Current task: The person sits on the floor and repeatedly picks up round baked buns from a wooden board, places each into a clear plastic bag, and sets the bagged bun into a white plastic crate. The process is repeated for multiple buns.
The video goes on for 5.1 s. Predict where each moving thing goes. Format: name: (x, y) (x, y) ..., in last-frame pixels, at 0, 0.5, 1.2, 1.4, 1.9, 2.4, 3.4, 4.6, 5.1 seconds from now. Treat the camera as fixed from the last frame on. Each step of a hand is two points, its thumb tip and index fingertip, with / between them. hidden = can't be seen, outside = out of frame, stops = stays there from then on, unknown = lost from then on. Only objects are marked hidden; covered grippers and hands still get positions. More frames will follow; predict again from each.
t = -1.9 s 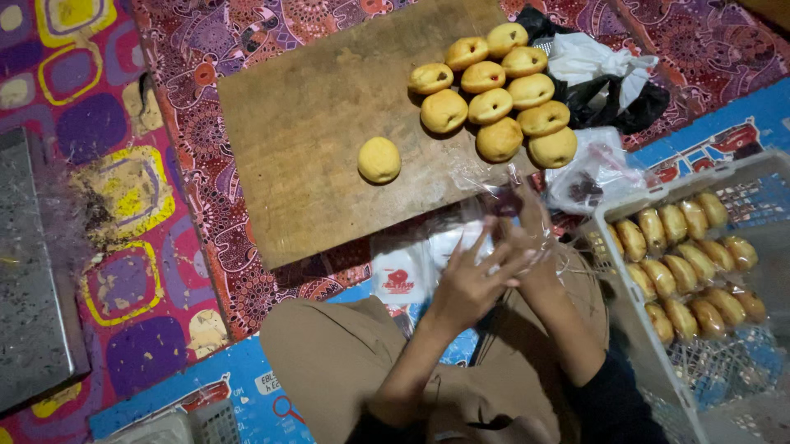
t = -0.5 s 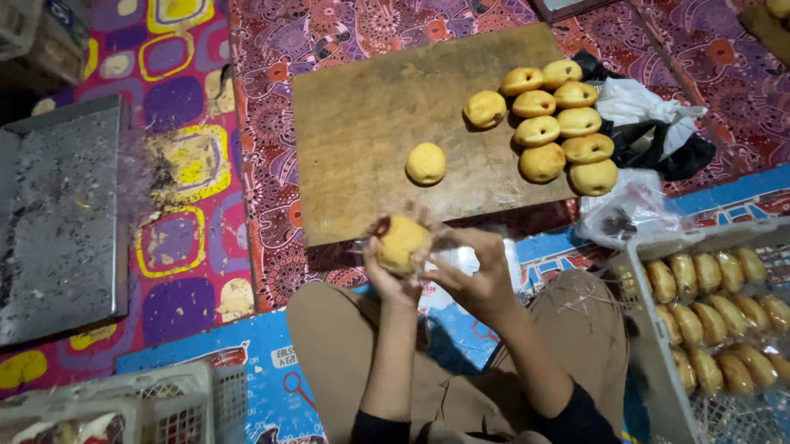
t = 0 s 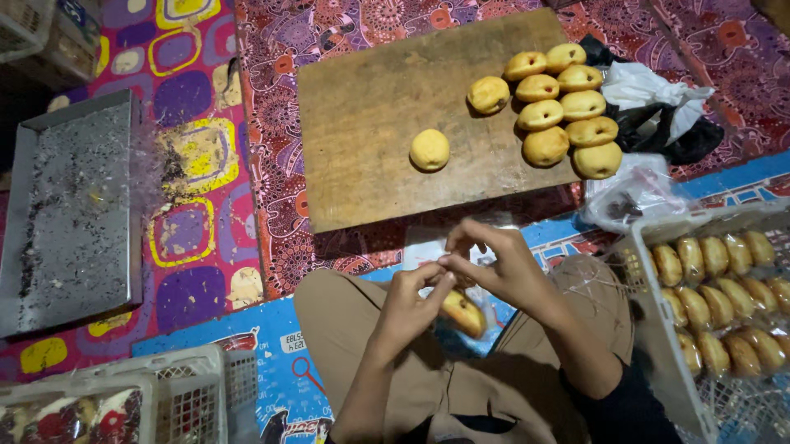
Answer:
round golden bun: (462, 313) (458, 331) (393, 253) (364, 301) (334, 296) (355, 296) outside (788, 344) (788, 344)
clear plastic bag with dark logo: (459, 306) (457, 327) (391, 249) (368, 306) (337, 291) (356, 298) outside (788, 344) (788, 344)
clear plastic bag with dark logo: hidden hidden hidden hidden hidden hidden hidden (479, 276) (528, 266)
left hand: (452, 280)/(454, 274) (445, 302)/(439, 306) (388, 297)/(378, 272) (341, 268)/(349, 260) (301, 269)/(309, 273) (330, 312)/(326, 313) (386, 286)/(365, 276) (472, 288)/(471, 281) (542, 283)/(550, 277)
right hand: (448, 265)/(452, 250) (459, 306)/(451, 288) (385, 277)/(417, 218) (373, 298)/(375, 254) (359, 250)/(359, 257) (363, 300)/(376, 279) outside (492, 262)/(493, 259) (522, 281)/(516, 251)

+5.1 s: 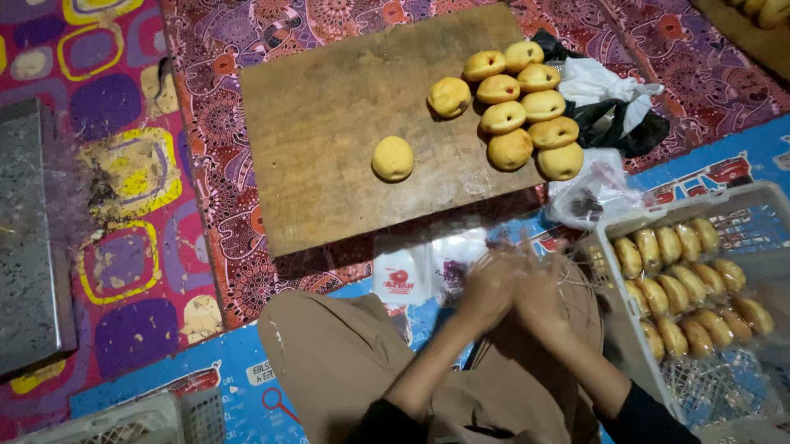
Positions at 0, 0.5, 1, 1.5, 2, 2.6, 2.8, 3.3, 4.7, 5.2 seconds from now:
round golden bun: (449, 96) (449, 96) (426, 121) (379, 256) (390, 266) (435, 350) (432, 350) (345, 280) (332, 294) (326, 265)
clear plastic bag with dark logo: (504, 257) (334, 236) (316, 235) (366, 254) (386, 267) (433, 357) (431, 355) (338, 284) (331, 294) (326, 265)
left hand: (519, 273)/(526, 266) (308, 220)/(316, 218) (278, 238)/(298, 221) (340, 262)/(342, 216) (361, 253)/(379, 233) (418, 321)/(424, 306) (411, 324)/(416, 312) (322, 300)/(314, 271) (313, 289)/(303, 294) (371, 250)/(345, 239)
right hand: (498, 272)/(491, 242) (418, 195)/(415, 184) (419, 136)/(443, 108) (378, 285)/(399, 246) (406, 308)/(404, 298) (435, 332)/(412, 317) (439, 337)/(417, 317) (438, 288)/(443, 244) (387, 258)/(397, 253) (405, 258)/(408, 255)

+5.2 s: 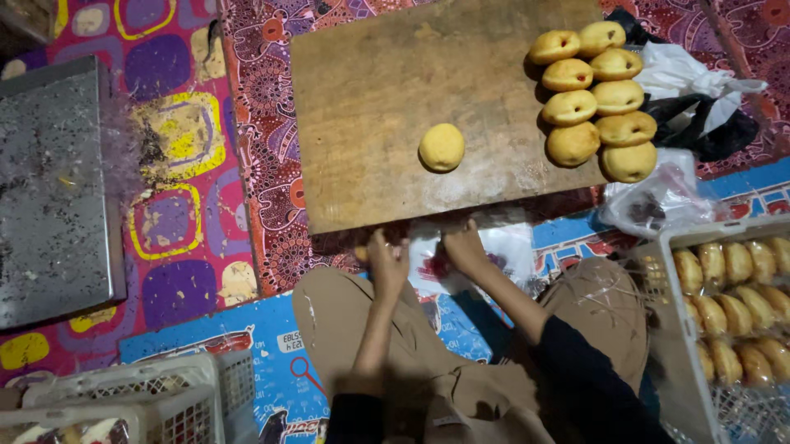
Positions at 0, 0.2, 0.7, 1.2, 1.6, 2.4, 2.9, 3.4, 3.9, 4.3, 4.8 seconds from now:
round golden bun: (573, 143) (573, 143) (573, 143) (573, 143) (540, 177) (501, 268) (463, 232) (529, 350) (529, 396) (469, 338) (432, 295)
clear plastic bag with red logo: (432, 261) (459, 262) (533, 243) (413, 228) (401, 228) (437, 232) (459, 228) (526, 338) (530, 389) (468, 325) (425, 288)
left hand: (408, 240)/(382, 227) (459, 254)/(462, 249) (573, 305)/(593, 282) (391, 215)/(396, 208) (377, 222)/(389, 208) (426, 243)/(409, 203) (466, 254)/(476, 216) (461, 288)/(440, 255) (516, 350)/(517, 339) (463, 319)/(469, 296) (397, 315)/(383, 286)
right hand: (442, 251)/(445, 248) (463, 276)/(458, 264) (514, 272)/(519, 232) (544, 180)/(574, 167) (523, 191)/(568, 176) (499, 304)/(531, 259) (479, 288)/(506, 225) (519, 327)/(516, 315) (531, 360)/(521, 333) (585, 254)/(577, 240) (416, 314)/(432, 252)

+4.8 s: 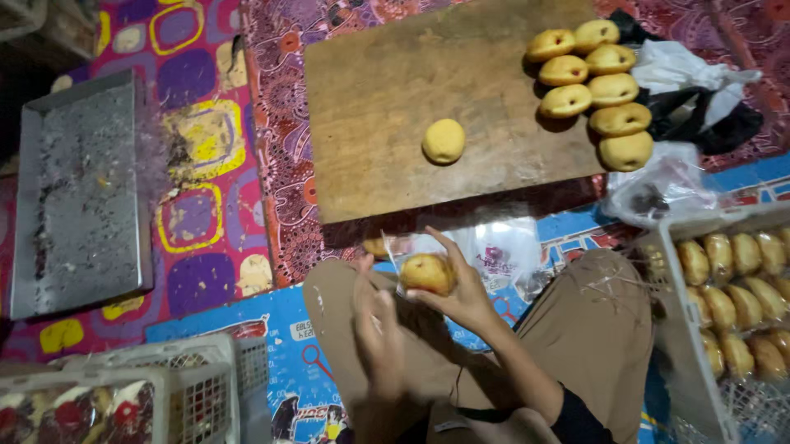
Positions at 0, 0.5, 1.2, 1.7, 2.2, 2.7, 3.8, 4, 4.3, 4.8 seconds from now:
round golden bun: (426, 275) (377, 298) hidden hidden (379, 229) stops
round golden bun: (565, 101) (565, 101) (565, 101) (565, 101) (565, 101) (565, 101) (485, 243) (465, 227) (461, 253) (486, 350)
clear plastic bag with red logo: (420, 269) (377, 291) hidden hidden (379, 229) stops
clear plastic bag with red logo: hidden hidden hidden (426, 260) (472, 227) (512, 242) (444, 223) (455, 221) (461, 247) (490, 342)
left hand: (388, 287)/(377, 261) (346, 264)/(344, 265) (360, 234)/(353, 234) (396, 255)/(387, 244) (500, 266)/(511, 250) (551, 267)/(518, 213) (414, 216)/(429, 200) (437, 226)/(440, 190) (432, 234)/(417, 219) (479, 301)/(484, 295)
right hand: (410, 292)/(426, 235) (403, 246)/(403, 256) (450, 232)/(450, 232) (437, 243)/(440, 241) (484, 263)/(476, 231) (490, 262)/(498, 224) (481, 273)/(534, 212) (456, 268)/(517, 200) (477, 279)/(474, 270) (488, 301)/(480, 281)

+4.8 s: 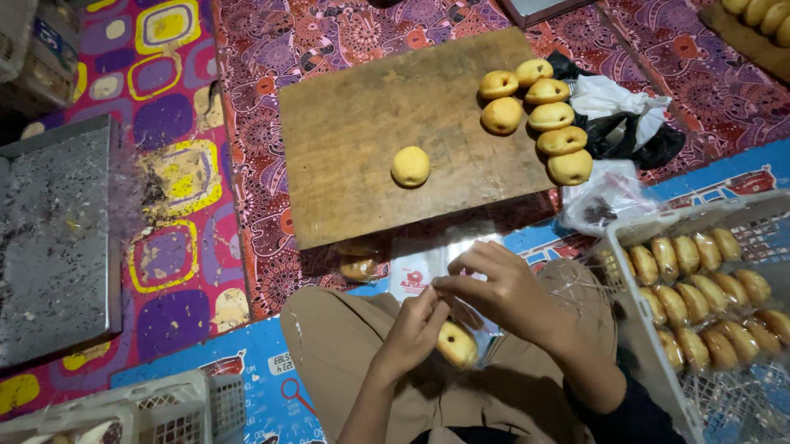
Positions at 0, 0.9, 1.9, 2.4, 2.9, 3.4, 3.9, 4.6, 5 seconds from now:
round golden bun: (358, 268) (358, 268) (358, 268) (360, 268) (358, 273) (485, 299) (712, 407) (682, 386) (682, 386)
round golden bun: (357, 248) hidden hidden hidden hidden hidden (750, 402) (706, 388) (706, 388)
round golden bun: (456, 344) (382, 291) (334, 300) (360, 247) (360, 259) (496, 283) hidden hidden hidden
clear plastic bag with dark logo: (358, 268) (358, 268) (358, 268) (360, 268) (358, 273) (485, 299) (712, 407) (682, 386) (682, 386)
clear plastic bag with red logo: (357, 248) hidden hidden hidden hidden hidden (750, 402) (706, 388) (706, 388)
clear plastic bag with red logo: (459, 337) (375, 285) (335, 301) (360, 248) (361, 260) (493, 284) hidden hidden hidden
left hand: (449, 303)/(454, 299) (360, 314)/(343, 288) (318, 309)/(315, 314) (351, 237)/(340, 236) (359, 248)/(352, 262) (476, 276)/(475, 272) (549, 286)/(562, 285) (364, 288)/(372, 283) (347, 302)/(354, 296)
right hand: (453, 295)/(444, 276) (371, 310)/(379, 257) (357, 301)/(362, 300) (366, 229)/(371, 244) (360, 248)/(379, 248) (493, 297)/(497, 259) (687, 409)/(722, 389) (469, 258)/(471, 251) (419, 263)/(421, 256)

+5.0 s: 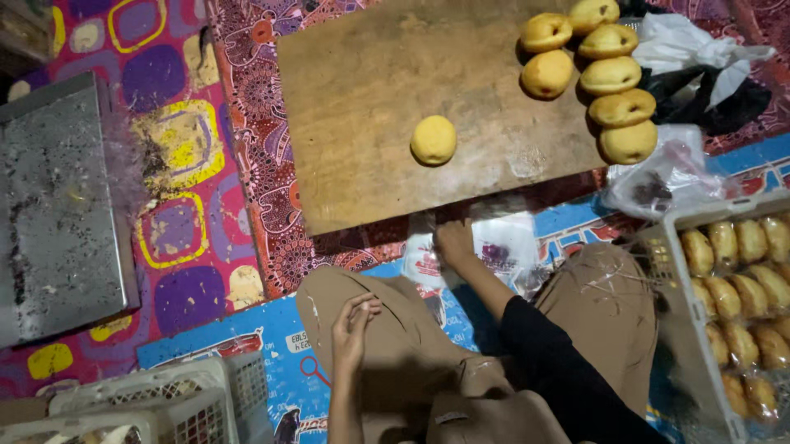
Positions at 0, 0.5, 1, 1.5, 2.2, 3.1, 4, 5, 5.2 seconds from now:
round golden bun: (547, 74) (547, 74) (547, 74) (547, 74) (547, 74) (535, 73) (399, 262) (458, 360) (452, 356)
clear plastic bag with red logo: (426, 261) (420, 257) (447, 279) (493, 286) (496, 264) (343, 239) (383, 266) (458, 370) (450, 367)
left hand: (365, 304)/(372, 296) (426, 297)/(431, 289) (449, 248)/(450, 253) (485, 270)/(490, 260) (496, 279)/(505, 257) (313, 236)/(320, 223) (358, 265)/(356, 210) (446, 329)/(454, 322) (435, 331)/(439, 326)
right hand: (440, 247)/(442, 239) (432, 242)/(431, 235) (460, 278)/(449, 267) (488, 307)/(486, 286) (495, 289)/(483, 270) (500, 91)/(556, 56) (408, 293)/(406, 244) (449, 344)/(434, 322) (459, 352)/(431, 327)

